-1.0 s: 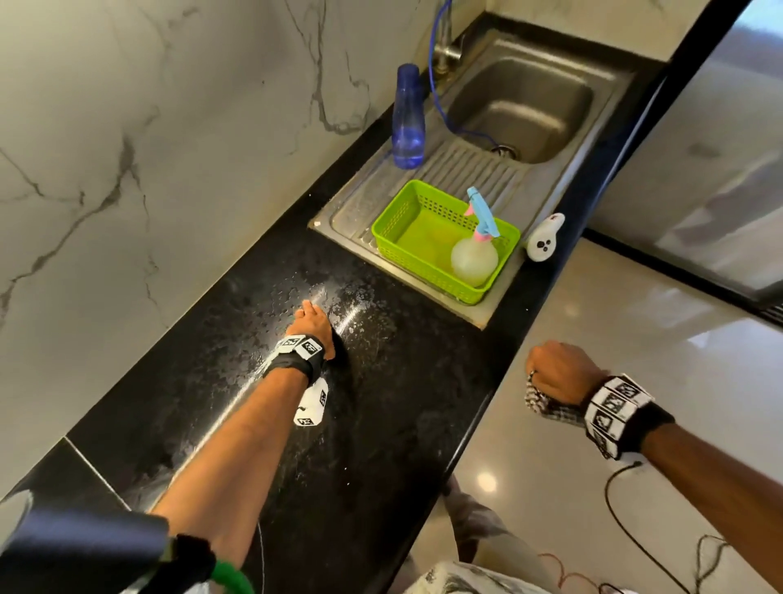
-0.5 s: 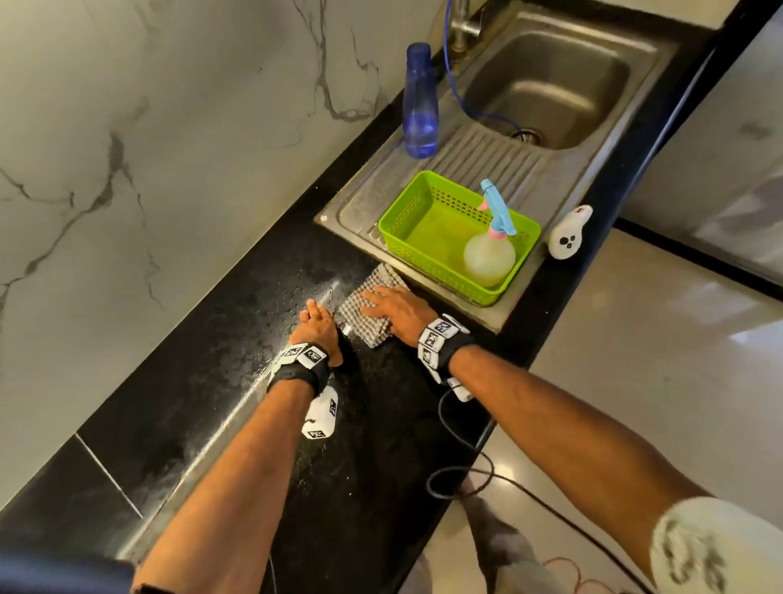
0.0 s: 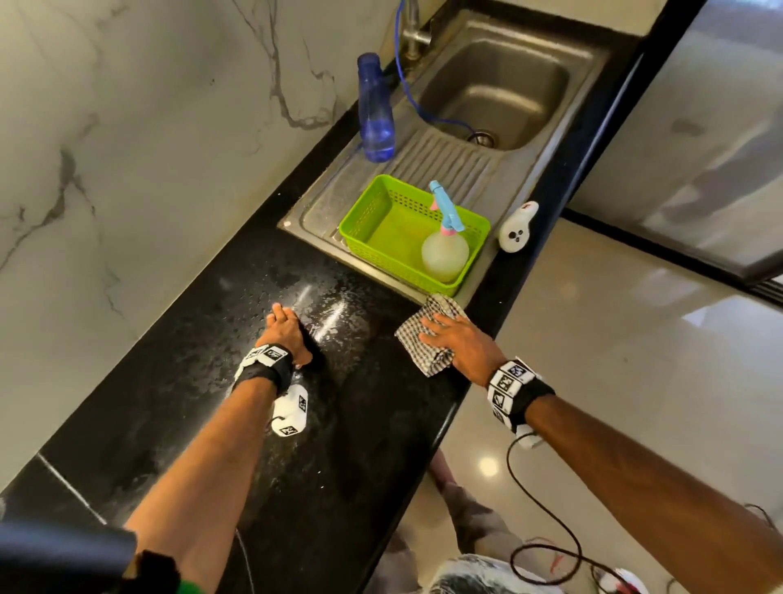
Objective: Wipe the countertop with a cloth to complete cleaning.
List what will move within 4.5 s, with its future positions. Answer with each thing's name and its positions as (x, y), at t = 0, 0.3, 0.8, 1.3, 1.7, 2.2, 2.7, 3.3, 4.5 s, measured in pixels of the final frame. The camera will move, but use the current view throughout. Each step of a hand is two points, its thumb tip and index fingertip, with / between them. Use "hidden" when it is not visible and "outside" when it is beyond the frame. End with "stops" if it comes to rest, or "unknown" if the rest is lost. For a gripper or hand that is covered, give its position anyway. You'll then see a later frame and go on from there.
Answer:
black-and-white checkered cloth: (428, 336) (512, 328) (479, 322) (464, 339) (441, 391) (384, 416) (409, 362) (311, 325) (273, 218)
left hand: (297, 353)/(283, 309) (319, 363)/(299, 328) (329, 364)/(302, 326) (323, 366)/(304, 327) (318, 376)/(308, 345) (313, 401)/(312, 363) (307, 387)/(306, 369) (286, 363)/(269, 344) (250, 385)/(237, 334)
right hand: (455, 354)/(424, 335) (530, 345)/(509, 340) (489, 345)/(473, 318) (484, 367)/(465, 333) (457, 417)/(446, 394) (391, 416)/(389, 410) (405, 392)/(405, 361) (299, 359)/(290, 319) (261, 234)/(252, 209)

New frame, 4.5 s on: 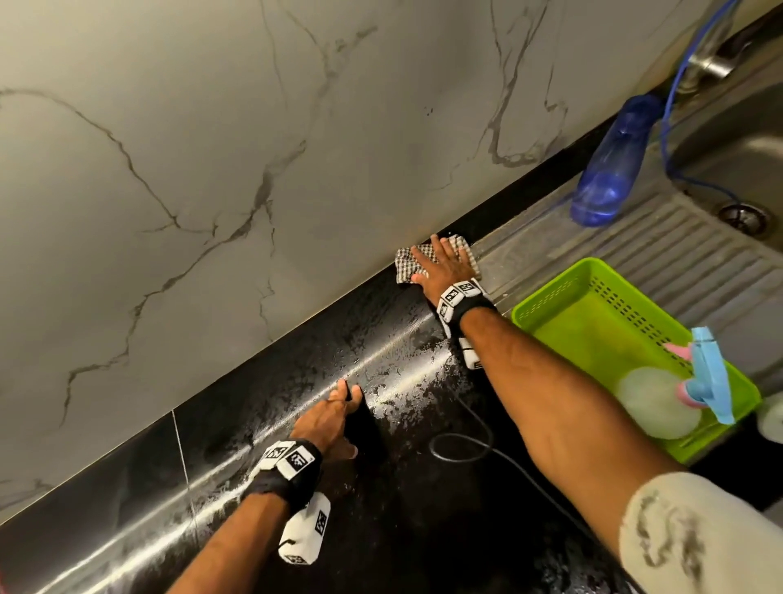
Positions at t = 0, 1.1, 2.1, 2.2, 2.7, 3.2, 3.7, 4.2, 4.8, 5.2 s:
black-and-white checkered cloth: (434, 260) (577, 494) outside outside outside (533, 487) (521, 460) (532, 447) (573, 434) (588, 307)
left hand: (351, 444)/(357, 379) (374, 472)/(370, 435) outside outside outside (544, 509)/(530, 515) (504, 434)/(516, 447) (502, 407)/(517, 440) (527, 384)/(528, 414) (513, 387)/(518, 406)
right hand: (416, 274)/(416, 244) (591, 543)/(556, 472) outside outside outside/(452, 560) (547, 463)/(515, 449) (537, 419)/(531, 419) (516, 445)/(496, 403) (537, 395)/(541, 390) (579, 284)/(574, 277)

